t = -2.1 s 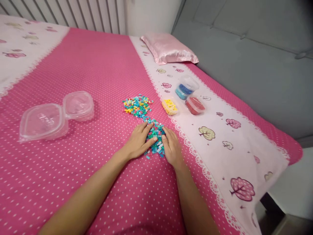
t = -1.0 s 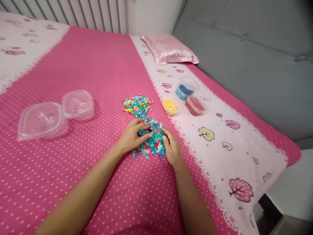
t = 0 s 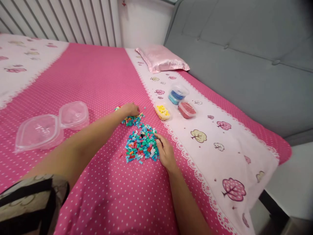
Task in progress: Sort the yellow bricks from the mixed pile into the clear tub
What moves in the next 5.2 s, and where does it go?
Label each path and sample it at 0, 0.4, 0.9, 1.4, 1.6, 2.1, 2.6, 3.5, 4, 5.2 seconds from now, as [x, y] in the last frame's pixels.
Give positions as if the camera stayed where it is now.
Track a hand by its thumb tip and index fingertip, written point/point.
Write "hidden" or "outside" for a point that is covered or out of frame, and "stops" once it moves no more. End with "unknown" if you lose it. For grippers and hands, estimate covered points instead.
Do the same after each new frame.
pile of mixed bricks, mostly teal: [142, 144] [142, 144] [142, 144] [134, 142] [136, 143] [137, 144] [131, 143] [136, 144] [137, 145] [136, 143]
small heap of multicoloured bricks: [131, 118] [119, 127] hidden hidden hidden hidden hidden hidden hidden hidden
left hand: [139, 114]/[138, 111] [135, 128]/[132, 129] [129, 110]/[129, 108] [116, 125]/[116, 127] [121, 134]/[123, 133] [151, 121]/[151, 118] [121, 129]/[121, 133] [126, 152]/[116, 140] [126, 146]/[121, 136] [114, 146]/[115, 145]
right hand: [158, 139]/[154, 134] [158, 140]/[153, 135] [158, 140]/[153, 135] [157, 140]/[153, 135] [157, 141]/[153, 135] [157, 141]/[154, 135] [157, 141]/[153, 136] [153, 144]/[154, 134] [140, 161]/[148, 137] [149, 148]/[146, 146]

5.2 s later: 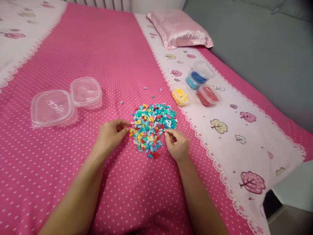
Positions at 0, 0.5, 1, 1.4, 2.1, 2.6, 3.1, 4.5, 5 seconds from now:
handful of yellow bricks: hidden [132, 132] [117, 123] hidden hidden [120, 120] hidden hidden hidden
left hand: [130, 128]/[130, 127] [131, 134]/[132, 131] [115, 122]/[120, 115] [133, 126]/[133, 125] [132, 126]/[132, 126] [119, 119]/[118, 116] [128, 122]/[127, 124] [134, 131]/[133, 132] [136, 131]/[135, 129]

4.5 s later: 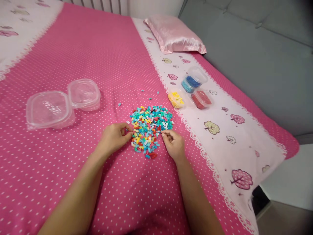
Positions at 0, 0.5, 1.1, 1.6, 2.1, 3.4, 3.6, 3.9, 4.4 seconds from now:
left hand: [133, 132]/[132, 133] [135, 133]/[133, 130] [130, 123]/[129, 123] [119, 120]/[126, 120] [136, 136]/[137, 135] [138, 136]/[135, 136] [137, 142]/[135, 141] [138, 142]/[134, 142] [127, 128]/[130, 125]

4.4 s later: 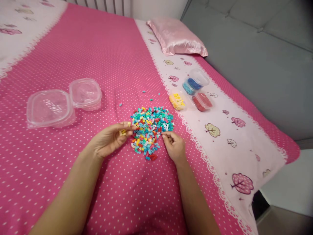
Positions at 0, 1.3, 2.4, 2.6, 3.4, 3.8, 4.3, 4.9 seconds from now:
handful of yellow bricks: [124, 132] [128, 137] [127, 139] [128, 140] [126, 136] [123, 130] [123, 139] [124, 139]
left hand: [128, 128]/[131, 126] [142, 142]/[140, 141] [140, 145]/[140, 143] [138, 145]/[139, 142] [143, 138]/[140, 139] [125, 127]/[130, 125] [138, 145]/[137, 145] [134, 149]/[135, 149]

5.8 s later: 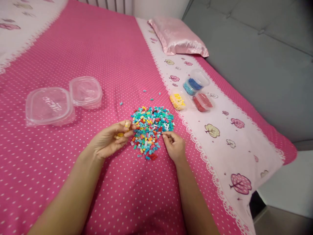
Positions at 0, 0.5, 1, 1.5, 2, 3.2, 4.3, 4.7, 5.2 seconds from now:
handful of yellow bricks: [121, 134] [122, 132] [136, 140] [132, 139] [126, 133] [140, 128] [140, 136] [140, 139] [127, 132]
left hand: [129, 132]/[131, 126] [125, 119]/[130, 124] [147, 146]/[150, 141] [145, 143]/[144, 143] [140, 135]/[140, 133] [144, 130]/[139, 133] [152, 142]/[150, 143] [152, 140]/[149, 142] [128, 126]/[130, 126]
right hand: [164, 136]/[162, 134] [164, 136]/[162, 134] [164, 136]/[161, 134] [165, 136]/[162, 134] [164, 136]/[162, 134] [164, 135]/[162, 134] [164, 135]/[162, 135] [164, 136]/[162, 134] [156, 143]/[154, 136]

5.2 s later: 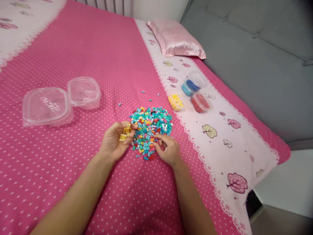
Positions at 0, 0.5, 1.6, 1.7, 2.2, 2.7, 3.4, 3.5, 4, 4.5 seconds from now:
handful of yellow bricks: [125, 133] [126, 133] [140, 139] [142, 142] [141, 140] [128, 139] hidden hidden hidden hidden
left hand: [127, 127]/[129, 126] [125, 125]/[130, 125] [135, 125]/[152, 127] [137, 125]/[155, 130] [136, 125]/[152, 128] [142, 142]/[142, 142] [139, 145]/[142, 145] [140, 145]/[143, 144] [140, 144]/[142, 147] [141, 143]/[144, 139]
right hand: [154, 143]/[153, 137] [156, 143]/[153, 142] [161, 141]/[160, 140] [164, 139]/[162, 139] [166, 139]/[162, 135] [162, 140]/[159, 138] stops

